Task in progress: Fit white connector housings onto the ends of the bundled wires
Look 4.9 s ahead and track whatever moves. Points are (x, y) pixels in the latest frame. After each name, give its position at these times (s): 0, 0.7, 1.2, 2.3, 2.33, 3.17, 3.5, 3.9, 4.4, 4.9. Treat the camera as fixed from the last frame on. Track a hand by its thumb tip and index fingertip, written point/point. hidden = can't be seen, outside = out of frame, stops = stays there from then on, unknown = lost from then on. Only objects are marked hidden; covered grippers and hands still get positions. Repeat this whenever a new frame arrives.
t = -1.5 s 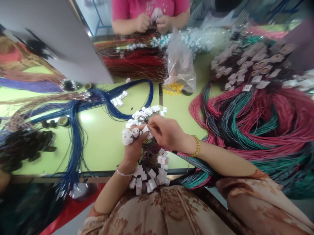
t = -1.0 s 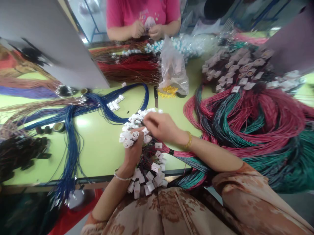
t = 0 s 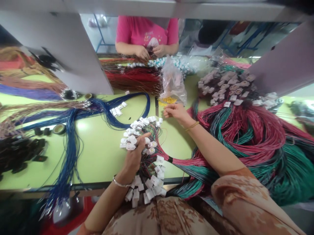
left hand: (145, 138)/(148, 135) (150, 142)/(145, 140) (151, 143)/(143, 141) (145, 140)/(146, 142) (146, 140)/(147, 142) (147, 140)/(146, 134) (145, 138)/(148, 139) (143, 137)/(143, 140) (143, 138)/(142, 139) (142, 135)/(142, 139)
right hand: (164, 110)/(165, 110) (153, 136)/(150, 138) (154, 137)/(155, 138) (168, 109)/(169, 110) (168, 109)/(170, 110) (148, 134)/(148, 131) (148, 133)/(149, 131) (151, 134)/(147, 138) (151, 137)/(150, 141) (146, 138)/(139, 136)

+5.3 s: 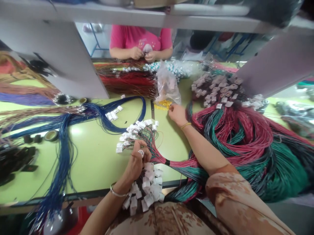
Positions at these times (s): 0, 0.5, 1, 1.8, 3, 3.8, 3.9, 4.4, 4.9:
wire bundle with white connectors: (147, 159) (144, 161) (143, 161) (141, 163) (140, 160) (144, 157) (147, 160) (145, 160) (142, 160)
left hand: (137, 148)/(145, 149) (140, 142)/(143, 154) (135, 139)/(141, 145) (133, 139)/(137, 150) (129, 140)/(133, 151) (161, 174)/(161, 177) (150, 156)/(145, 159) unknown
right hand: (171, 111)/(169, 111) (158, 114)/(158, 113) (145, 133)/(144, 132) (143, 146)/(142, 151) (138, 168)/(127, 152) (144, 142)/(143, 140) (146, 145)/(144, 142) (162, 117)/(160, 120) (166, 112)/(166, 112)

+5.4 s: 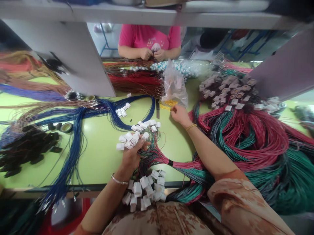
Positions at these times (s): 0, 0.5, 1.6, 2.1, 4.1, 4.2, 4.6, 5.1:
right hand: (171, 112)/(170, 111) (169, 111)/(171, 112) (151, 129)/(148, 131) (150, 135)/(150, 137) (170, 111)/(169, 113) (170, 111)/(170, 112) (151, 122)/(152, 122) (148, 132)/(144, 136)

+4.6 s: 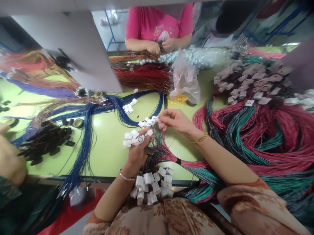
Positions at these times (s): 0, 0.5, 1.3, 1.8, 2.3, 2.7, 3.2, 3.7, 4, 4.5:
right hand: (158, 118)/(160, 119) (155, 129)/(151, 134) (150, 142)/(143, 140) (160, 166)/(161, 167) (178, 106)/(174, 106) (177, 105)/(175, 106) (176, 105)/(176, 106) (159, 120)/(159, 118) (157, 129)/(156, 131) (160, 134)/(161, 138)

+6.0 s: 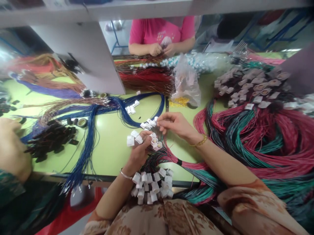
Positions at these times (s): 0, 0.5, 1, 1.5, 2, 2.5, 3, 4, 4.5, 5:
left hand: (152, 137)/(151, 136) (151, 136)/(149, 134) (151, 136)/(148, 135) (149, 136)/(150, 141) (154, 139)/(155, 144) (158, 142)/(157, 133) (157, 142)/(155, 137) (155, 139)/(151, 136) (141, 134)/(153, 141) unknown
right hand: (158, 122)/(158, 122) (155, 132)/(152, 136) (156, 134)/(152, 132) (173, 111)/(168, 110) (174, 107)/(174, 108) (164, 117)/(165, 118) (160, 134)/(159, 133) (156, 145)/(146, 140) (174, 106)/(171, 107) (169, 107)/(172, 108)

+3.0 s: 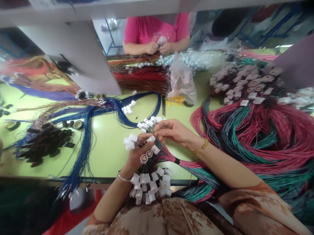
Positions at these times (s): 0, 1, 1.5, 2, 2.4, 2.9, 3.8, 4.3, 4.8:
left hand: (154, 142)/(151, 137) (151, 139)/(148, 136) (137, 135)/(150, 141) unknown
right hand: (155, 134)/(155, 133) (153, 145)/(143, 140) (170, 106)/(168, 106) (165, 107)/(168, 107) (156, 130)/(156, 128) (156, 133)/(153, 136) (156, 139)/(150, 135) (169, 105)/(168, 105) (162, 112)/(162, 110)

